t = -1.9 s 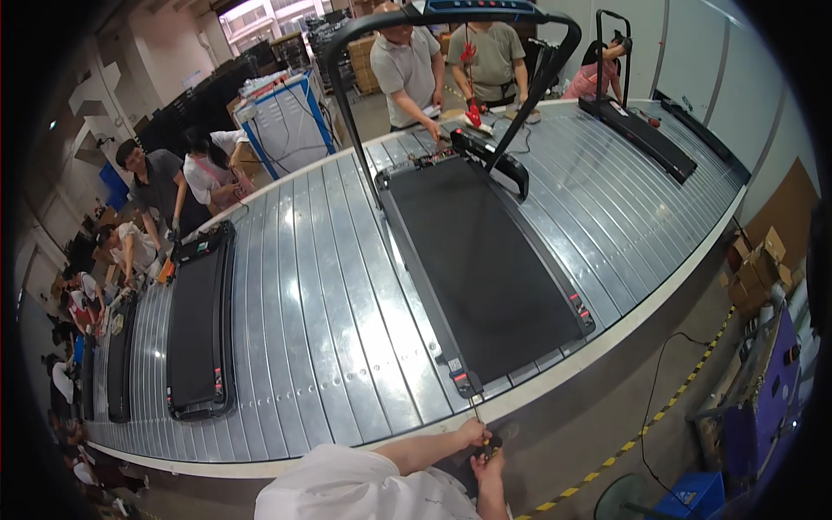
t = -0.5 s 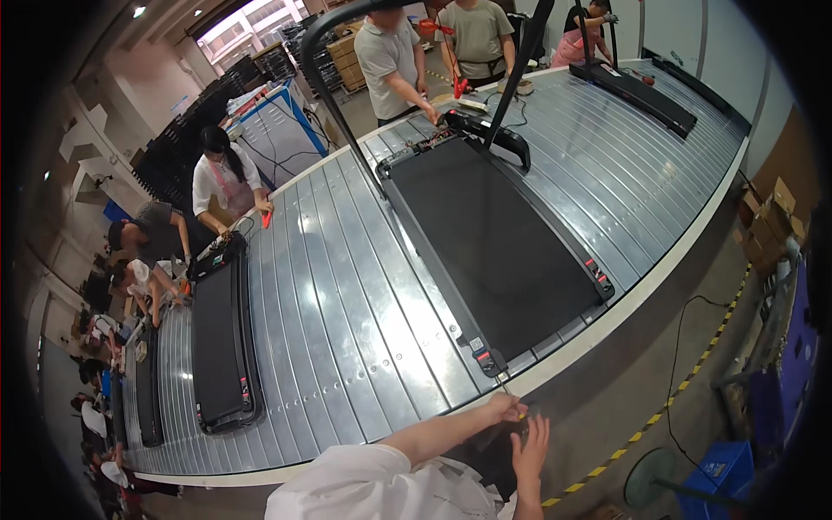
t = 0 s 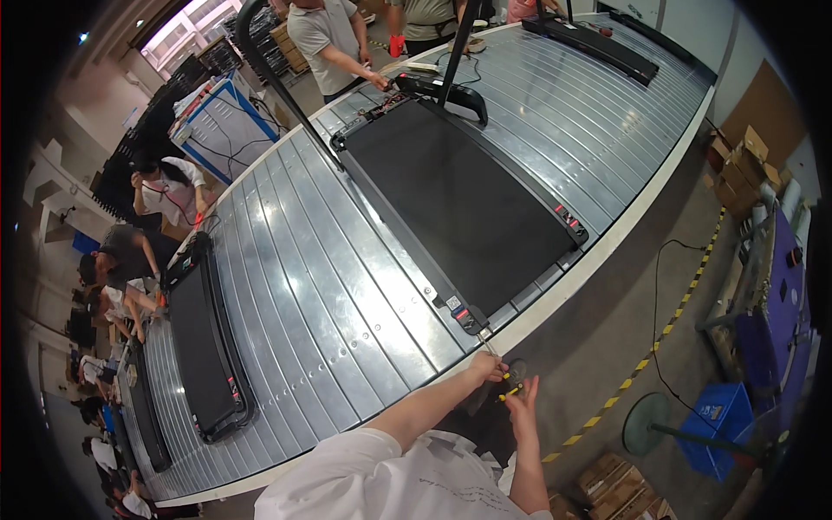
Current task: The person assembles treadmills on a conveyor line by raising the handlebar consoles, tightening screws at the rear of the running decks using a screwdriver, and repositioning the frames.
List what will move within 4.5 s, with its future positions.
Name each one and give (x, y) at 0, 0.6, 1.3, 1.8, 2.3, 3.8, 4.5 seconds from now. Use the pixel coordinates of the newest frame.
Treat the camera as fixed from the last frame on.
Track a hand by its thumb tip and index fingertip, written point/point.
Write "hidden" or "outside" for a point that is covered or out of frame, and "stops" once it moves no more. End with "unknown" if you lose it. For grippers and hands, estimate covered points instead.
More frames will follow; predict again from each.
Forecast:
yellow and black T-handle screwdriver: (504, 383) (516, 383) (627, 282) (644, 242) (562, 374) (576, 405) (579, 390)
left hand: (499, 357)/(502, 360) (488, 344)/(488, 356) (484, 390)/(485, 404) (527, 385)/(526, 396) (576, 361)/(562, 362) (592, 399)/(581, 390) (570, 398)/(580, 380)
right hand: (519, 388)/(522, 379) (526, 378)/(514, 366) (627, 289)/(628, 275) (645, 247)/(641, 222) (590, 361)/(564, 349) (536, 372)/(531, 373) (544, 361)/(540, 363)

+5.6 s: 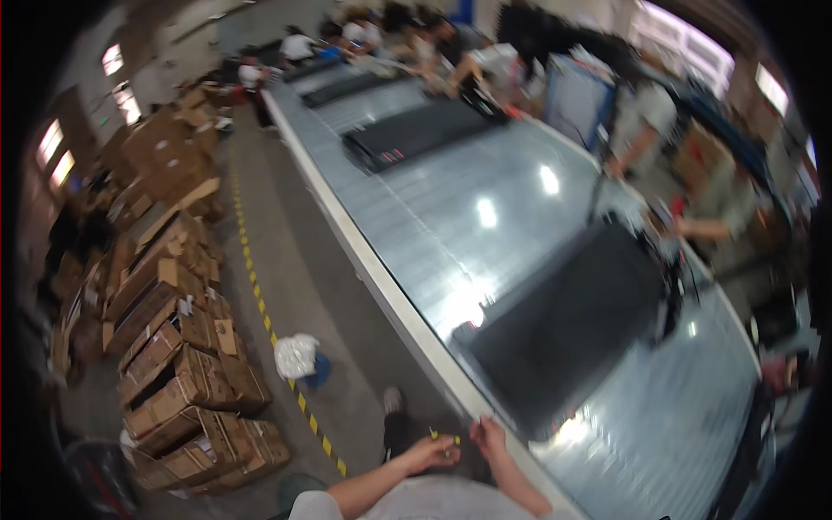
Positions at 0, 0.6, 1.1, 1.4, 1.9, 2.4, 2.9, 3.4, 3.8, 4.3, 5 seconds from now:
yellow and black T-handle screwdriver: (443, 442) (528, 472) (523, 465) (494, 483) hidden hidden hidden (329, 308) (272, 284) (254, 200) (286, 127)
red safety key with cord: (665, 180) (665, 180) (665, 180) (665, 180) (731, 188) (702, 96) (684, 94) (384, 271) (280, 274) (239, 207) (276, 127)
left hand: (450, 436)/(458, 438) (536, 475)/(536, 469) (523, 483)/(523, 482) (496, 492)/(501, 486) (358, 427)/(354, 417) (319, 289)/(321, 280) (376, 206)/(375, 199) (330, 298)/(326, 297) (269, 279)/(270, 276) (256, 202)/(259, 201) (293, 125)/(295, 125)
right hand: (485, 411)/(480, 416) (557, 443)/(551, 439) (554, 444)/(546, 443) (579, 439)/(576, 438) (727, 128)/(723, 126) (610, 150)/(612, 150) (671, 102)/(667, 98) (381, 261)/(371, 272) (290, 294)/(291, 305) (267, 209)/(263, 217) (296, 131)/(294, 134)

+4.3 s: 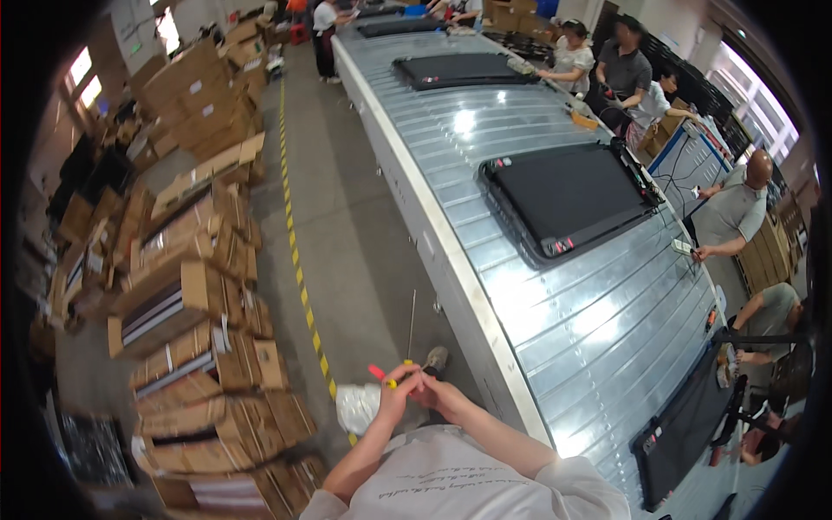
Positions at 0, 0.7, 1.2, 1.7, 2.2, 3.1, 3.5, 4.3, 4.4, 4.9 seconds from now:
yellow and black T-handle screwdriver: (407, 364) (441, 171) (470, 131) (506, 151) (503, 163) (452, 135) (521, 22) (534, 6) (536, 8) (548, 12)
red safety key with cord: (378, 373) (423, 166) (485, 118) (519, 131) (505, 135) (453, 152) (520, 33) (539, 18) (541, 17) (552, 21)
black treadmill handlebar with console: (510, 214) (510, 214) (510, 214) (510, 214) (514, 207) (459, 184) (564, 63) (590, 51) (592, 54) (606, 61)
left hand: (415, 375)/(418, 369) (454, 174)/(457, 173) (473, 134)/(478, 136) (494, 152)/(505, 152) (493, 162)/(497, 166) (441, 137)/(445, 139) (512, 31)/(522, 21) (531, 19)/(538, 5) (534, 21)/(541, 7) (546, 25)/(553, 12)
right hand: (426, 376)/(418, 387) (454, 182)/(449, 185) (494, 136)/(495, 139) (528, 144)/(537, 150) (512, 148)/(517, 149) (457, 169)/(462, 169) (541, 56)/(549, 55) (567, 37)/(567, 35) (573, 39)/(568, 33) (586, 46)/(576, 37)

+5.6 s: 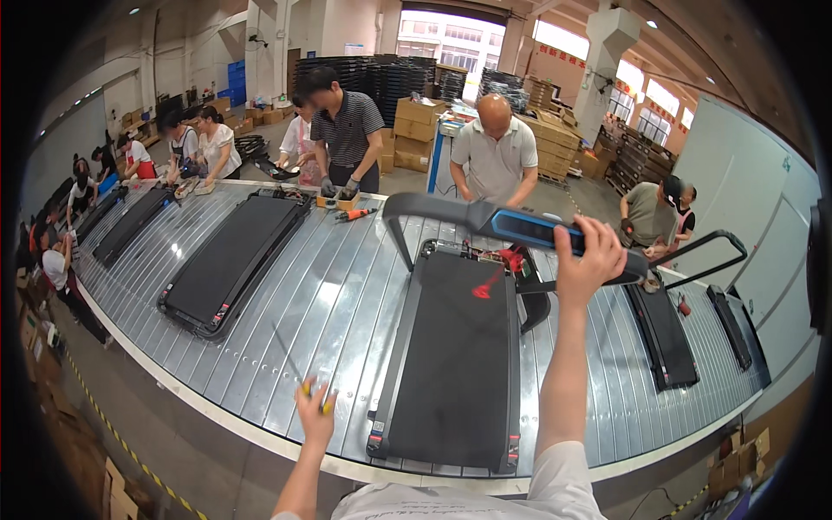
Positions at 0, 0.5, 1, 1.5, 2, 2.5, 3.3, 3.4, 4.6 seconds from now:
yellow and black T-handle screwdriver: (309, 390) (327, 473) (332, 494) outside outside outside (500, 503) (498, 503) outside
black treadmill handlebar with console: (546, 233) (517, 126) (571, 149) (692, 218) (715, 225) (688, 202) (645, 195) (641, 194) (639, 189)
left hand: (336, 396)/(328, 386) (334, 475)/(328, 467) (340, 500)/(338, 492) outside outside outside (511, 494)/(502, 503) (508, 494)/(499, 502) outside
right hand: (561, 222)/(580, 213) (552, 128)/(572, 130) (599, 149)/(610, 150) (718, 231)/(718, 225) (737, 237)/(736, 232) (713, 209)/(709, 209) (663, 205)/(665, 202) (662, 203)/(664, 201) (669, 202)/(667, 195)

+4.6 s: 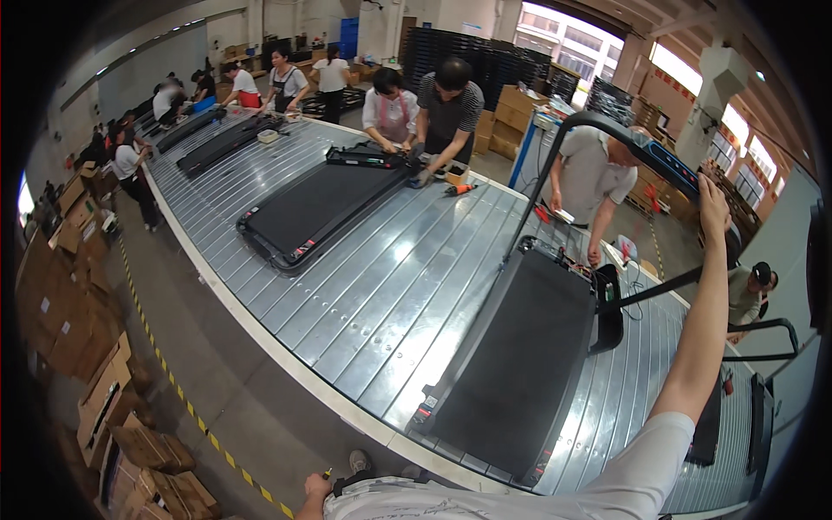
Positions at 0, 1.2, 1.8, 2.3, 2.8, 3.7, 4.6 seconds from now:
yellow and black T-handle screwdriver: (325, 476) outside outside outside outside (367, 494) outside
black treadmill handlebar with console: (671, 164) (756, 237) (768, 256) (774, 258) (771, 255) (800, 290) (783, 265)
left hand: (326, 480)/(324, 476) outside outside outside outside (384, 498)/(378, 493) (489, 504)/(473, 506)
right hand: (702, 180)/(704, 175) (765, 245)/(766, 230) (777, 259)/(778, 248) (777, 258)/(777, 247) (777, 258)/(779, 247) (779, 299)/(786, 290) outside

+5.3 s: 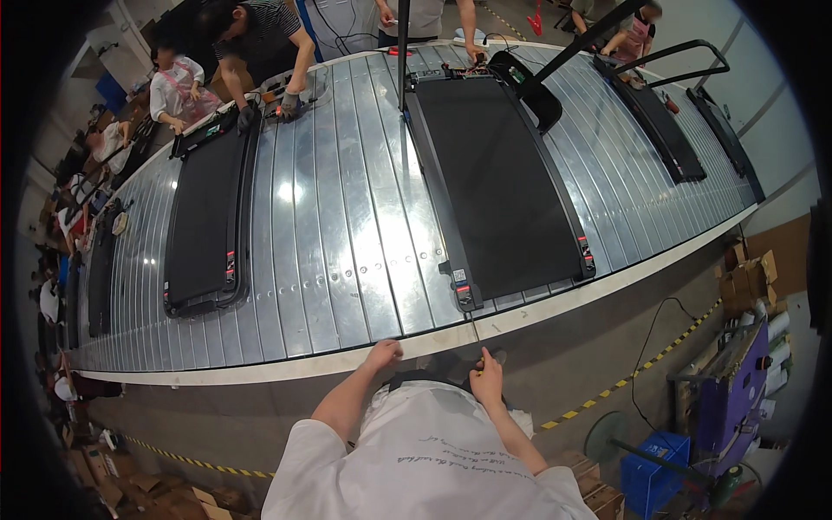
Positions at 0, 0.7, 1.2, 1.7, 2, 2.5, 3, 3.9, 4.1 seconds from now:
yellow and black T-handle screwdriver: (480, 361) (503, 380) (484, 381) hidden hidden hidden hidden hidden hidden
left hand: (397, 348)/(401, 347) (379, 377)/(378, 375) (344, 398)/(346, 395) (351, 400)/(353, 395) (339, 408)/(340, 404) (340, 430)/(342, 425) (349, 468)/(352, 465) (341, 430)/(343, 425) (348, 418)/(349, 413)
right hand: (476, 370)/(484, 349) (499, 370)/(486, 367) (482, 382)/(483, 380) (461, 401)/(470, 398) (495, 382)/(506, 380) (479, 350)/(477, 349) (458, 346)/(457, 342) (505, 380)/(506, 375) (515, 376)/(516, 371)

